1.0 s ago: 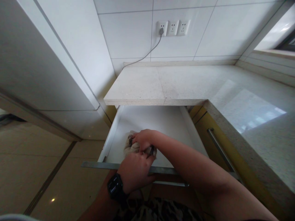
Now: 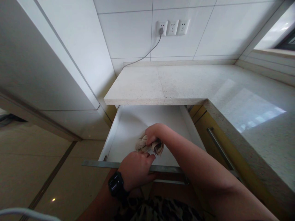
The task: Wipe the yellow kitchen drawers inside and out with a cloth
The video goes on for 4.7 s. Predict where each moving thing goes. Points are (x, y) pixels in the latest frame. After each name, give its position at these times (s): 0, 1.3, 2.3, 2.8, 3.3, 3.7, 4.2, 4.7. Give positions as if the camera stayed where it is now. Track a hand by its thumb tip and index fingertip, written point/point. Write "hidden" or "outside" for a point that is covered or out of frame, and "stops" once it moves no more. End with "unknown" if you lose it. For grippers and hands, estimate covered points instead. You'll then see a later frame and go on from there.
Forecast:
beige cloth with dark stripes: (149, 144) hidden (146, 130) (146, 132) (149, 135) (149, 132) stops

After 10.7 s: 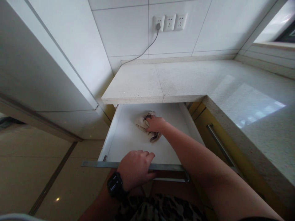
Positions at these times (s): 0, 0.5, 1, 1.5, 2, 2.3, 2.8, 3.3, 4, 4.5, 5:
beige cloth with dark stripes: (147, 125) (147, 125) (147, 125) (147, 125) (148, 129) (147, 129) (149, 122) (147, 129) (146, 132) (146, 125) (146, 125)
right hand: (146, 131)/(147, 121) (146, 131)/(147, 121) (146, 131)/(147, 120) (146, 131)/(146, 120) (148, 134)/(145, 124) (147, 136)/(141, 125) (147, 127)/(148, 118) (146, 134)/(143, 125) (146, 139)/(142, 130) (146, 130)/(145, 122) (146, 130)/(143, 121)

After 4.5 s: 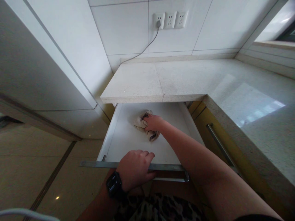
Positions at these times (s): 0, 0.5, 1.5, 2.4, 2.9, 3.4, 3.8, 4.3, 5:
beige cloth with dark stripes: (146, 125) (146, 124) (140, 132) (143, 141) (150, 142) (143, 143) (144, 127) (138, 117) (125, 131)
right hand: (146, 130)/(145, 121) (146, 130)/(143, 121) (144, 138)/(137, 132) (148, 144)/(140, 142) (157, 145)/(147, 145) (149, 148)/(139, 146) (144, 131)/(141, 125) (134, 120)/(138, 111) (128, 138)/(124, 131)

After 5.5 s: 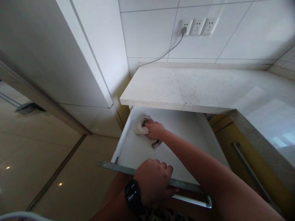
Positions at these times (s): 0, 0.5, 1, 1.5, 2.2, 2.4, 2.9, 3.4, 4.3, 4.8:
beige cloth with dark stripes: (147, 129) (148, 131) (139, 150) (174, 123) (151, 131) (166, 123) (141, 136) (159, 119) (174, 128) (163, 147)
right hand: (147, 135)/(145, 128) (151, 138)/(147, 130) (144, 157)/(136, 149) (172, 125)/(175, 119) (152, 138)/(149, 129) (165, 126)/(166, 119) (143, 143)/(140, 134) (156, 121)/(158, 116) (174, 132)/(172, 124) (169, 156)/(158, 146)

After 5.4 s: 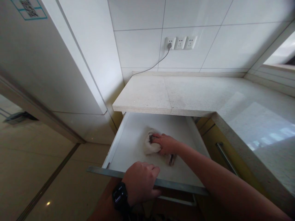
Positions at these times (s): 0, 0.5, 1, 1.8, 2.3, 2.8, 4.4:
beige cloth with dark stripes: (156, 144) hidden hidden (170, 134) (166, 135) (160, 138) (174, 135)

